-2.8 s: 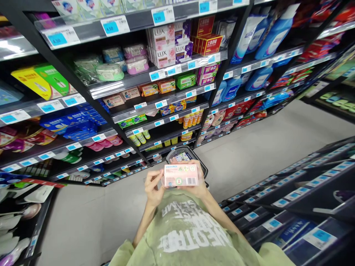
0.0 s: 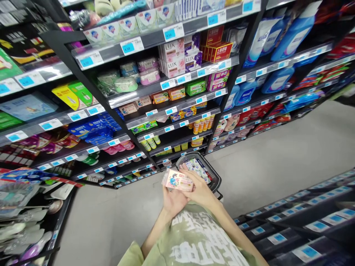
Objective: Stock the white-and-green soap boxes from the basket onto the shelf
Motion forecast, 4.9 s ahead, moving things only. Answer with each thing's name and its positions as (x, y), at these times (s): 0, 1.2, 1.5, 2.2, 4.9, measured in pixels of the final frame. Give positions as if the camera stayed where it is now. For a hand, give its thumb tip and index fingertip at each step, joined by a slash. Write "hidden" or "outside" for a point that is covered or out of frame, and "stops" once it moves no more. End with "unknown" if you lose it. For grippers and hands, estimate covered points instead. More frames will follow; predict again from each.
pink wrapped soap bar: (179, 180) (174, 168) (156, 124) (146, 106) (143, 104)
left hand: (165, 180)/(186, 177) (171, 177)/(178, 159) (156, 132)/(156, 119) (147, 110)/(145, 103) (191, 187)/(190, 186)
right hand: (185, 188)/(180, 171) (186, 181)/(181, 170) (186, 181)/(182, 178) (197, 181)/(193, 181) (214, 196)/(216, 200)

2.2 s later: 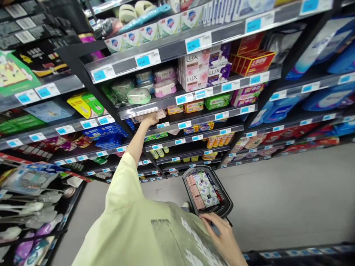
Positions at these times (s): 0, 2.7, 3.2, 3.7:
left hand: (158, 121)/(157, 113) (196, 212)/(196, 209) (198, 205)/(195, 204) unknown
right hand: (205, 220)/(200, 217) (223, 230)/(225, 235) unknown

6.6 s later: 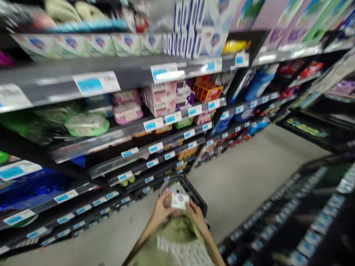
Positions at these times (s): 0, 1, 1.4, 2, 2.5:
white-and-green soap box: (179, 201) (188, 212) (187, 215) (181, 214) (179, 214)
right hand: (187, 203)/(183, 199) (188, 223)/(196, 207) (183, 222)/(185, 204) stops

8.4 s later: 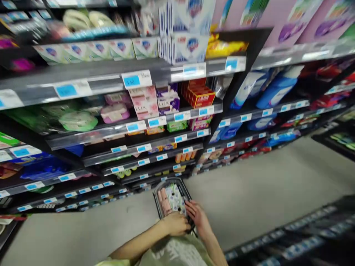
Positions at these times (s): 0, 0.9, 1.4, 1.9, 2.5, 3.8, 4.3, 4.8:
white-and-green soap box: hidden hidden hidden hidden (183, 211) (184, 227) (168, 228) (144, 230)
right hand: (193, 202)/(190, 202) (186, 207)/(182, 206) unknown

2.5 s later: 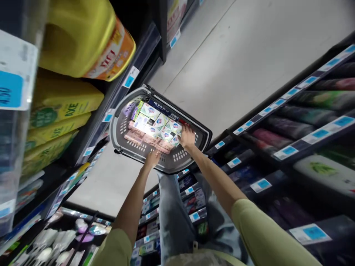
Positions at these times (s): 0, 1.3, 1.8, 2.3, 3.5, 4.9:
white-and-green soap box: (175, 138) outside hidden hidden hidden hidden
right hand: (178, 136)/(182, 126) outside unknown

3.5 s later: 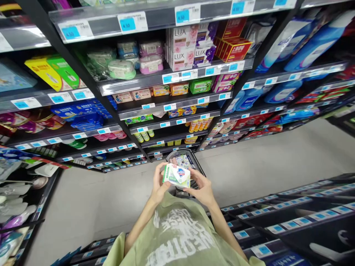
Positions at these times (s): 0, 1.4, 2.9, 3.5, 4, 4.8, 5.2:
white-and-green soap box: (177, 176) (208, 181) (203, 184) (198, 184) (201, 180) (201, 188) (198, 179)
left hand: (170, 183)/(167, 164) (206, 197)/(203, 179) (195, 184)/(195, 186) (188, 179)/(196, 194) (197, 187)/(188, 175) (205, 201)/(200, 184) (194, 189)/(185, 171)
right hand: (183, 189)/(187, 169) (217, 182)/(217, 170) (214, 176)/(210, 178) (212, 177)/(208, 178) (207, 185)/(204, 169) (203, 187)/(202, 173) (205, 185)/(208, 172)

